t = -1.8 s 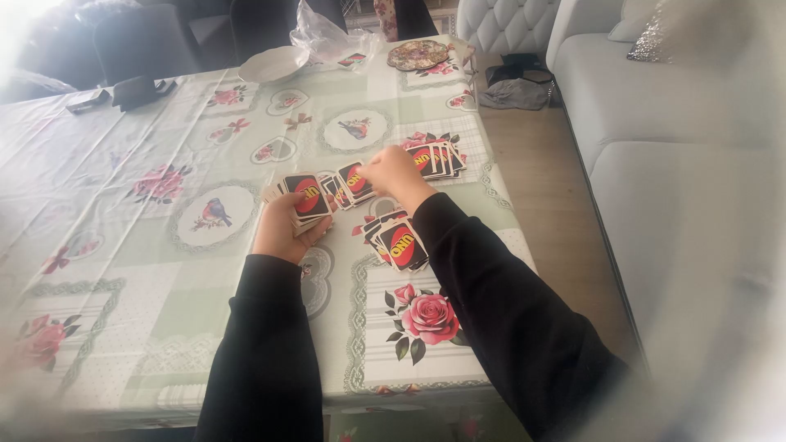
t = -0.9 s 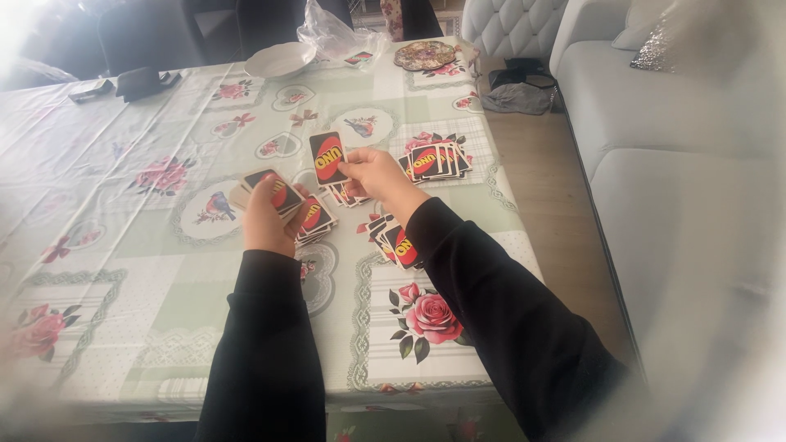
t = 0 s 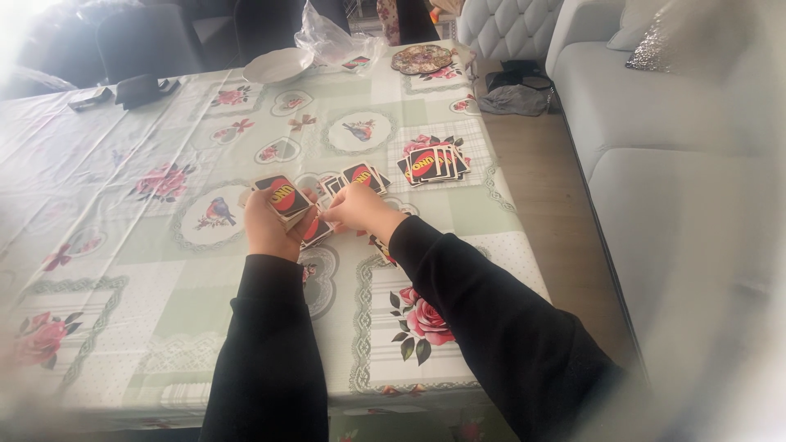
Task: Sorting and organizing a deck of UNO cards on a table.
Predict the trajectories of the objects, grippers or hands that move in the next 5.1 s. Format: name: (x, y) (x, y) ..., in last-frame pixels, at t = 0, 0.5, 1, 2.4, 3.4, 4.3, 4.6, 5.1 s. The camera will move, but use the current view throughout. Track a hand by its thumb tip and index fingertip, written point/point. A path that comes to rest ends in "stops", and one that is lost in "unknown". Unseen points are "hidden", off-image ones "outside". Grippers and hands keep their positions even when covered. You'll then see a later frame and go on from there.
deck of UNO cards: (280, 200) (300, 200) (309, 198) (308, 199) (290, 192) (289, 190) (292, 193) (307, 194)
UNO card: (284, 196) (318, 196) (340, 198) (405, 239) stops
UNO card: hidden hidden hidden (310, 197) (320, 190) (452, 131) (432, 160) (433, 160)
UNO card: hidden hidden hidden hidden hidden (295, 188) (297, 190) (313, 191)
left hand: (269, 191)/(283, 183) (310, 195)/(321, 193) (329, 197)/(334, 191) (297, 190)/(320, 186) (320, 191)/(320, 183) (310, 186)/(306, 180) (302, 187)/(307, 184) (305, 192)/(319, 187)
right hand: (322, 217)/(331, 219) (324, 183)/(329, 178) (350, 178)/(346, 169) (406, 213)/(402, 210) (327, 185)/(331, 192) (466, 131)/(463, 130) (442, 159)/(453, 151) (445, 153)/(448, 152)

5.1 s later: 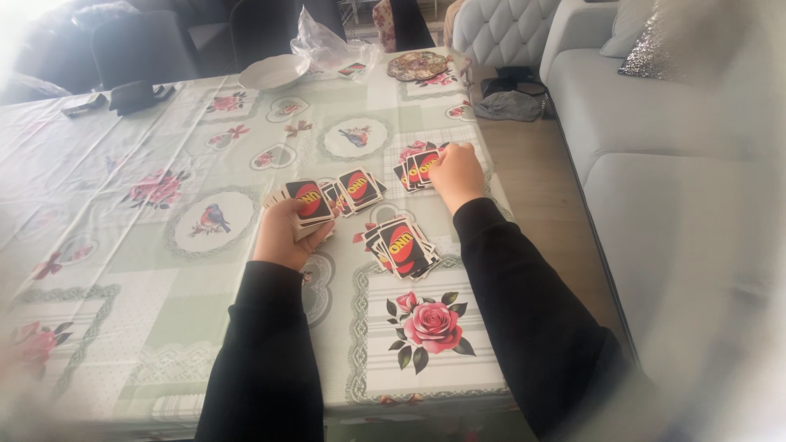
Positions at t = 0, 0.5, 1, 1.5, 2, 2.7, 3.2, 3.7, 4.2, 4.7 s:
deck of UNO cards: (302, 203) (298, 201) (291, 199) (288, 205) (290, 203) (297, 206) (291, 204) (281, 199) (222, 203) (189, 208)
UNO card: (308, 200) (315, 196) (328, 174) (350, 176) (348, 192) (353, 187) stops
UNO card: hidden hidden hidden (294, 201) (294, 201) (301, 203) (302, 200) (305, 191) (309, 186) (301, 221)
UNO card: hidden hidden hidden hidden hidden hidden hidden hidden (225, 198) (192, 203)
left hand: (300, 201)/(314, 196) (314, 201)/(319, 197) (307, 192)/(312, 189) (293, 192)/(303, 193) (293, 192)/(305, 192) (291, 199)/(309, 194) (304, 203)/(311, 201) (307, 197)/(306, 188) (231, 189)/(239, 189) (198, 194)/(205, 191)
right hand: (440, 160)/(443, 159) (362, 171)/(364, 179) (349, 184)/(346, 180) (366, 187)/(365, 182) (364, 191)/(366, 189) (374, 181)/(379, 179) (364, 171)/(369, 173) (325, 201)/(323, 193) (334, 194)/(329, 189) (321, 219)/(320, 213)

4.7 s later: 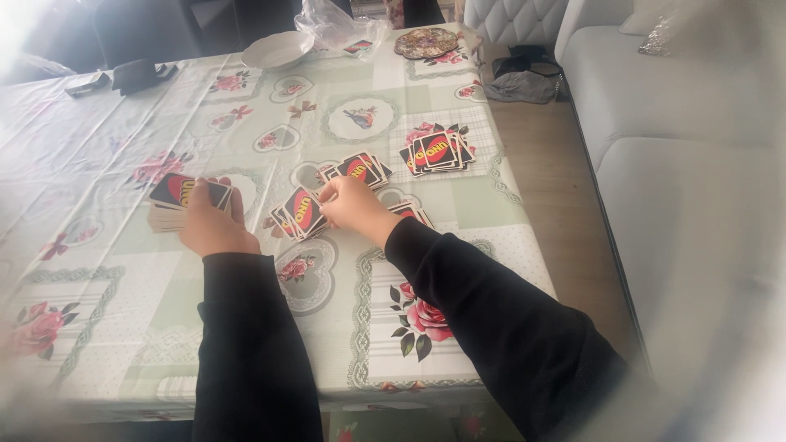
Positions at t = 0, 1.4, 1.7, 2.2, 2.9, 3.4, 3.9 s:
deck of UNO cards: (188, 196) (287, 188) (301, 193) (292, 195) (294, 198) (302, 195) (291, 191)
UNO card: (192, 192) (321, 182) (334, 185) (360, 193) (404, 236) stops
UNO card: hidden hidden hidden (298, 194) (299, 196) (320, 195) (335, 172)
left hand: (197, 182)/(204, 179) (314, 189)/(317, 182) (324, 194)/(326, 188) (291, 179)/(308, 180) (289, 180)/(306, 179) (311, 191)/(319, 190) (302, 177)/(310, 173)
right hand: (323, 207)/(323, 202) (340, 164)/(337, 164) (344, 166)/(342, 157) (366, 173)/(361, 168) (405, 223)/(403, 212) (347, 204)/(365, 200) (339, 174)/(338, 182)

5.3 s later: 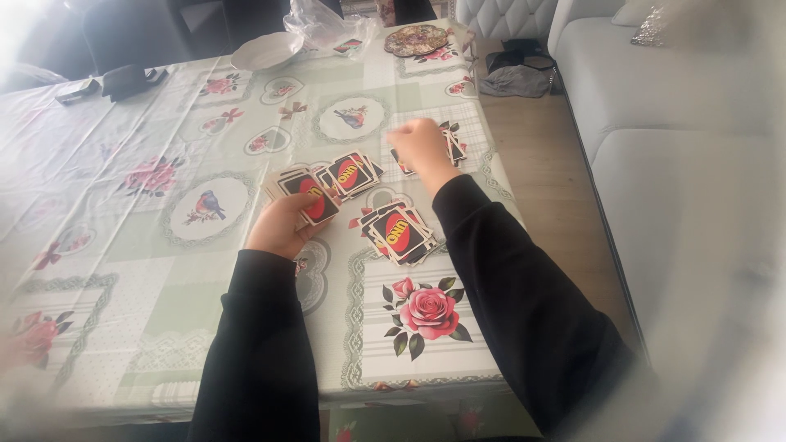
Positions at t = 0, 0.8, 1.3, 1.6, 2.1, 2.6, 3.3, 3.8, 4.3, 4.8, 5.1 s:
deck of UNO cards: (302, 198) (283, 189) (287, 193) (287, 193) (297, 199) (283, 190) (269, 193) (180, 204) (196, 200) (283, 189) (303, 195)
UNO card: (312, 198) (313, 191) (343, 149) (347, 162) (353, 175) hidden hidden hidden (352, 173) stops
UNO card: hidden hidden (293, 193) (293, 193) (302, 200) (306, 179) (321, 164) (306, 189) (306, 209) hidden hidden
UNO card: hidden hidden hidden hidden hidden hidden (274, 189) (184, 199) (197, 196) (315, 181) (349, 184)
left hand: (311, 196)/(318, 185) (308, 184)/(311, 178) (302, 181)/(305, 176) (300, 179)/(308, 175) (291, 193)/(308, 181) (306, 186)/(313, 181) (273, 186)/(286, 181) (177, 196)/(188, 189) (184, 195)/(201, 183) (306, 188)/(312, 185) (313, 186)/(322, 184)
right hand: (386, 134)/(392, 140) (340, 205)/(342, 203) (362, 164)/(363, 156) (363, 174)/(366, 167) (359, 164)/(367, 167) (318, 183)/(328, 178) (342, 165)/(337, 164) (325, 189)/(326, 182) (327, 200)/(325, 198) (317, 166)/(328, 164) (355, 176)/(362, 172)

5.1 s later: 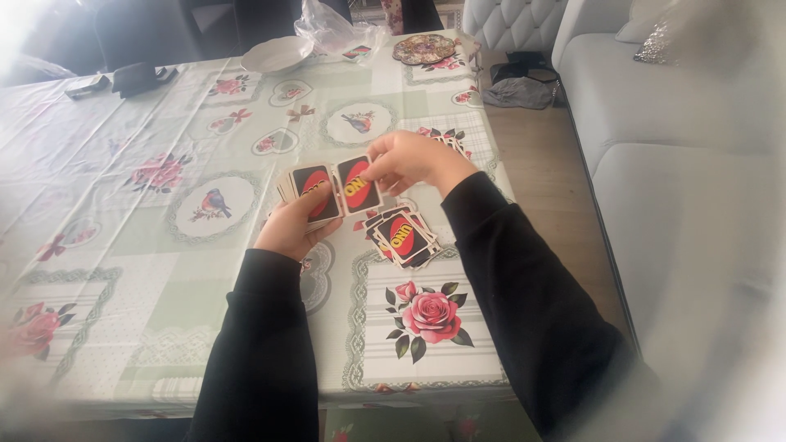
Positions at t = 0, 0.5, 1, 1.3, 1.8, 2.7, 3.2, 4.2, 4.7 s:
deck of UNO cards: (311, 194) (307, 200) (306, 194) (301, 193) (305, 195) (312, 192) (274, 187) (301, 199) (273, 193)
UNO card: (357, 184) (405, 232) stops
UNO card: (316, 193) (313, 200) (329, 196) (332, 197) (378, 139) (437, 151) stops
UNO card: hidden hidden hidden hidden (312, 194) (320, 192) (309, 176) (361, 179) (362, 177)
UNO card: hidden hidden hidden hidden hidden hidden hidden (307, 199) (317, 184)
left hand: (321, 185)/(330, 183) (305, 190)/(320, 183) (322, 188)/(327, 182) (328, 189)/(328, 182) (313, 182)/(322, 182) (310, 191)/(328, 185) (309, 186)/(311, 177) (299, 195)/(308, 191) (298, 187)/(299, 182)
right hand: (363, 176)/(369, 172) (414, 224)/(415, 216) (362, 178)/(377, 176) (334, 186)/(335, 182) (396, 133)/(392, 123) (455, 118)/(456, 109) (333, 192)/(336, 200) (368, 171)/(380, 171) (332, 185)/(333, 190)

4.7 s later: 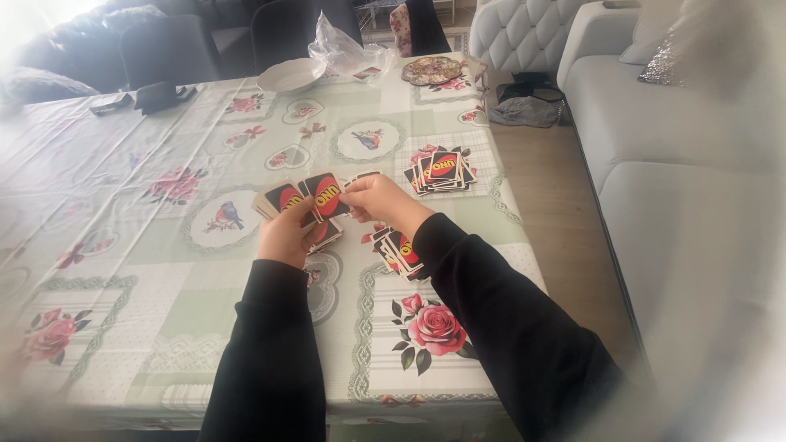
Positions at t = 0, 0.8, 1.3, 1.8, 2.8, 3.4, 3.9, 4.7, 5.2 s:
deck of UNO cards: (282, 204) (240, 206) (289, 202) (316, 209) (319, 207) (311, 206) stops
UNO card: (325, 195) (314, 223) hidden hidden hidden hidden hidden hidden hidden
UNO card: hidden (274, 188) (330, 202) (395, 220) (411, 250) stops
UNO card: hidden hidden hidden (321, 209) (344, 211) (382, 153) (437, 163) stops
UNO card: hidden hidden hidden hidden hidden (316, 205) (318, 206) (329, 203) (350, 178)
left hand: (307, 198)/(308, 193) (264, 193)/(263, 193) (313, 203)/(316, 198) (324, 200)/(336, 201) (337, 212)/(339, 207) (316, 192)/(328, 194) (316, 194)/(329, 196) (327, 210)/(328, 198) (321, 202)/(333, 202)
right hand: (340, 197)/(340, 201) (332, 217)/(337, 213) (352, 168)/(347, 181) (396, 196)/(390, 193) (349, 211)/(363, 212) (390, 158)/(388, 167) (443, 159)/(454, 153) (388, 158)/(394, 165) (360, 186)/(362, 189)

